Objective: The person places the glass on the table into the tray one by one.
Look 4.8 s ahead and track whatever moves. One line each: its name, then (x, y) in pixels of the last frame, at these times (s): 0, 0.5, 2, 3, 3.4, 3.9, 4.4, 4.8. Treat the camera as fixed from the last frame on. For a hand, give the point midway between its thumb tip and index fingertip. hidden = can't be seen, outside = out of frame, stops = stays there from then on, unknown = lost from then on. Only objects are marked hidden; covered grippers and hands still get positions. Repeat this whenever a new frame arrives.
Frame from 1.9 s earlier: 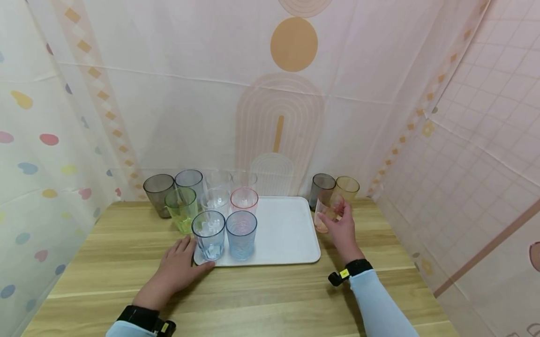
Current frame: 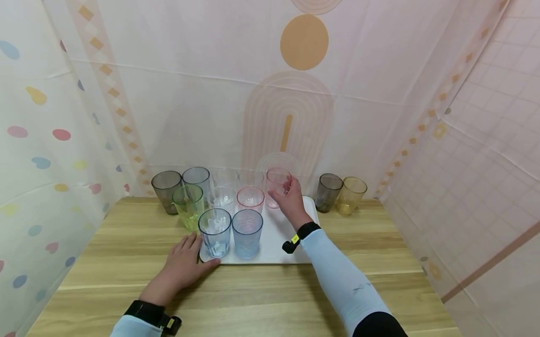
amber transparent glass: (351, 195) (351, 195) (351, 195) (354, 203) (338, 213) (296, 214) (282, 205) (276, 208)
right hand: (266, 182) (264, 186) (344, 197) (345, 192) (329, 202) (287, 203) (272, 198) (267, 200)

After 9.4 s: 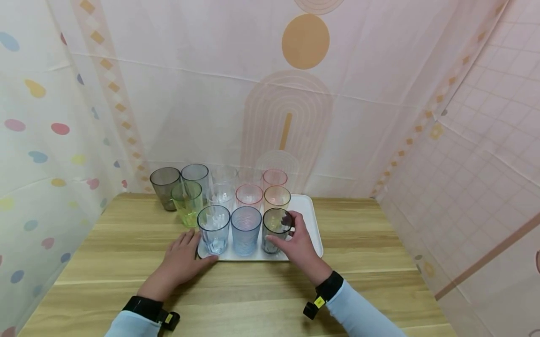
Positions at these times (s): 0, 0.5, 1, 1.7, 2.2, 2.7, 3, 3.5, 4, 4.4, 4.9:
green transparent glass: (188, 203) (188, 203) (188, 203) (188, 203) (188, 203) (188, 204) (182, 209) (169, 246) (242, 269) (270, 275) (281, 269)
right hand: (264, 222) (264, 222) (268, 222) (297, 244) (301, 254) (301, 257) (303, 256) (300, 258) (268, 267) (258, 273) (269, 267)

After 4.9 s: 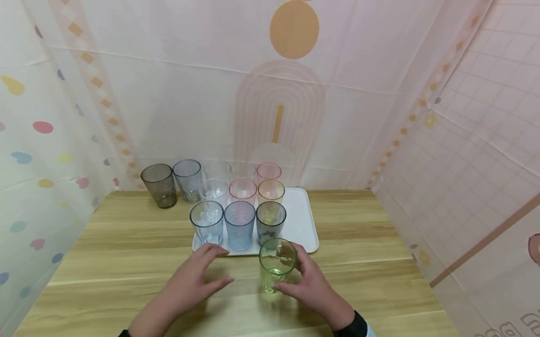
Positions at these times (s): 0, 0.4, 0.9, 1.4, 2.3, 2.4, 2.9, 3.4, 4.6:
green transparent glass: (276, 264) (296, 258) (308, 221) (298, 185) (293, 183) stops
left hand: (220, 263) (172, 254) stops
right hand: (264, 262) (284, 254) (295, 216) (288, 181) (282, 179) (282, 179) (291, 189) (304, 229) (303, 256)

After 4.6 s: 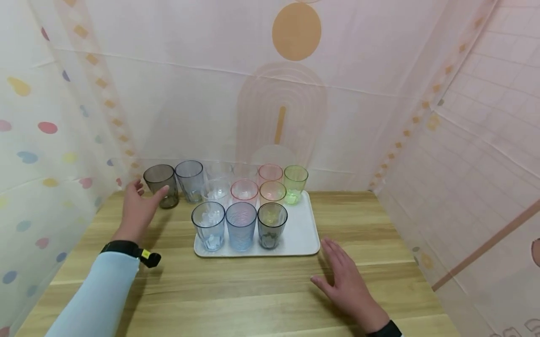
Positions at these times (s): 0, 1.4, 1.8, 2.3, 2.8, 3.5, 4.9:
dark smoky gray glass: (162, 186) (161, 255) (214, 263) (263, 265) (270, 271) (293, 267) (301, 201)
left hand: (141, 182) (146, 246) (200, 257) (247, 261) (255, 267) (172, 261) (155, 258)
right hand: (304, 257) (308, 254) (298, 253) (269, 260) (258, 267) (280, 262) (290, 195)

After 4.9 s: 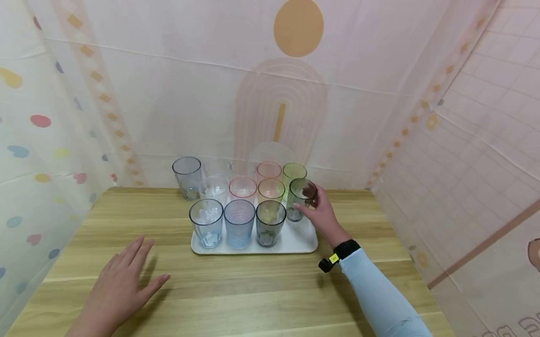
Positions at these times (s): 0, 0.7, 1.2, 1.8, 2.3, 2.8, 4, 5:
blue-gray transparent glass: (188, 177) (188, 177) (188, 177) (188, 177) (188, 177) (187, 176) (144, 222) (218, 282)
left hand: (152, 256) (151, 257) (152, 257) (153, 256) (145, 229) (167, 175) (129, 219) (203, 276)
right hand: (289, 193) (285, 197) (301, 199) (311, 244) (307, 265) (305, 267) (305, 266) (292, 265)

